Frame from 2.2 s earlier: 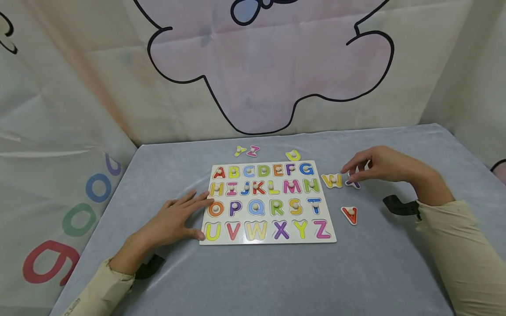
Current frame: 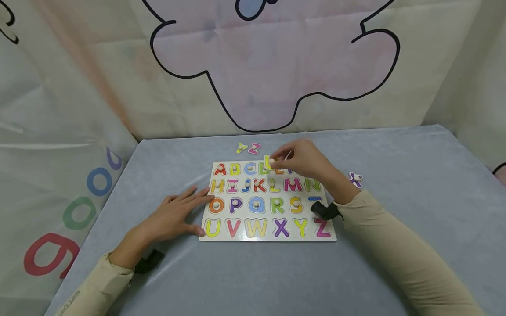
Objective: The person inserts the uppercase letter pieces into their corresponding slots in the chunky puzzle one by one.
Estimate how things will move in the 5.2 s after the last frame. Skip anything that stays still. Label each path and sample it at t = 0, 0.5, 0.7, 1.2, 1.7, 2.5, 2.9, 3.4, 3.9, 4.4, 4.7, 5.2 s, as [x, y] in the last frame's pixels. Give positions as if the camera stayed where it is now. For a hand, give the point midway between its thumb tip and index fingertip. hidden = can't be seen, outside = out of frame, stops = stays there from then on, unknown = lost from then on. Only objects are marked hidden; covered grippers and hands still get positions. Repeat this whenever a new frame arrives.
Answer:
yellow letter U piece: [270, 163] [226, 204] [219, 218] [212, 226] stops
red letter V piece: [352, 215] [352, 215] [352, 215] [352, 215] [352, 215] [352, 215] [352, 215] [350, 215] [349, 215] [349, 214] [349, 213] [344, 205]
right hand: [275, 164] [229, 207] [221, 219] [214, 229] [214, 231] [283, 209] [329, 210] [364, 222] [364, 229] [355, 217] [352, 214] [347, 208]

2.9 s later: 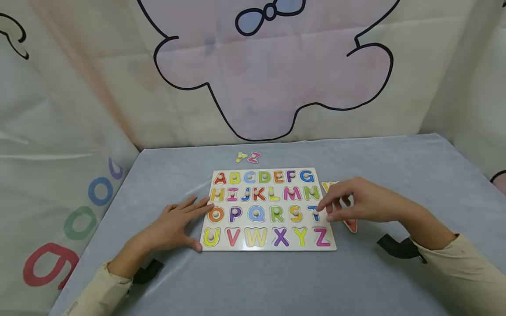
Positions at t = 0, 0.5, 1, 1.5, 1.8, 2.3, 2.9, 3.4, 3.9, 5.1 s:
red letter V piece: [352, 225] [349, 222] [348, 222] [348, 221] [348, 221] [343, 212] [302, 211] [251, 221] [232, 234] [232, 235]
right hand: [328, 218] [364, 229] [364, 237] [354, 225] [352, 222] [346, 215] [306, 213] [251, 222] [230, 231] [233, 233]

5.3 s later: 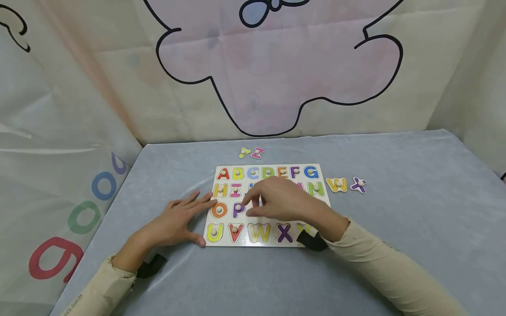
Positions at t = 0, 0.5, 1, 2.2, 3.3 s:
right hand: [250, 213] [324, 177] [341, 183] [343, 181] unknown

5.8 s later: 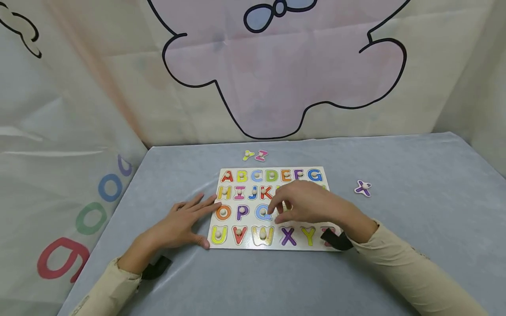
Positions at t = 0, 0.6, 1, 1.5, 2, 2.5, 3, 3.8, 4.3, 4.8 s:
purple letter X piece: [363, 188] [363, 188] [362, 187] [362, 188] [358, 185] [355, 184] [339, 184] [301, 203] [287, 228] [286, 236]
right hand: [277, 222] [344, 184] [365, 184] [369, 189] [363, 186] [360, 186] [344, 186] [305, 207] [289, 231] [288, 241]

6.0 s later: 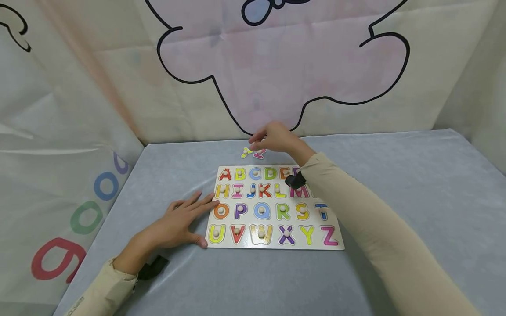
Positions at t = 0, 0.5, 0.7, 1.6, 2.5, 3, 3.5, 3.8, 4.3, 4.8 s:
yellow letter Y piece: [247, 153] [245, 153] [245, 153] [244, 150] [273, 169] [299, 207] [306, 233] stops
right hand: [254, 147] [247, 153] [247, 152] [246, 151] [279, 173] [303, 213] [309, 238] [311, 241] [312, 240] [302, 211]

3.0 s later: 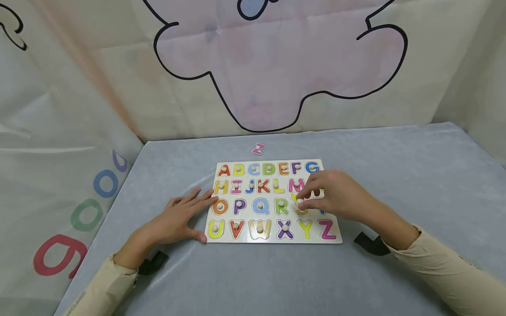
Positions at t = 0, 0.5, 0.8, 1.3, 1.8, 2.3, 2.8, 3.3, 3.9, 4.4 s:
yellow letter Y piece: [297, 202] [305, 227] stops
right hand: [302, 208] [308, 233] [310, 236] [311, 235] [301, 205] [268, 153] [260, 145] [259, 149] [258, 151] unknown

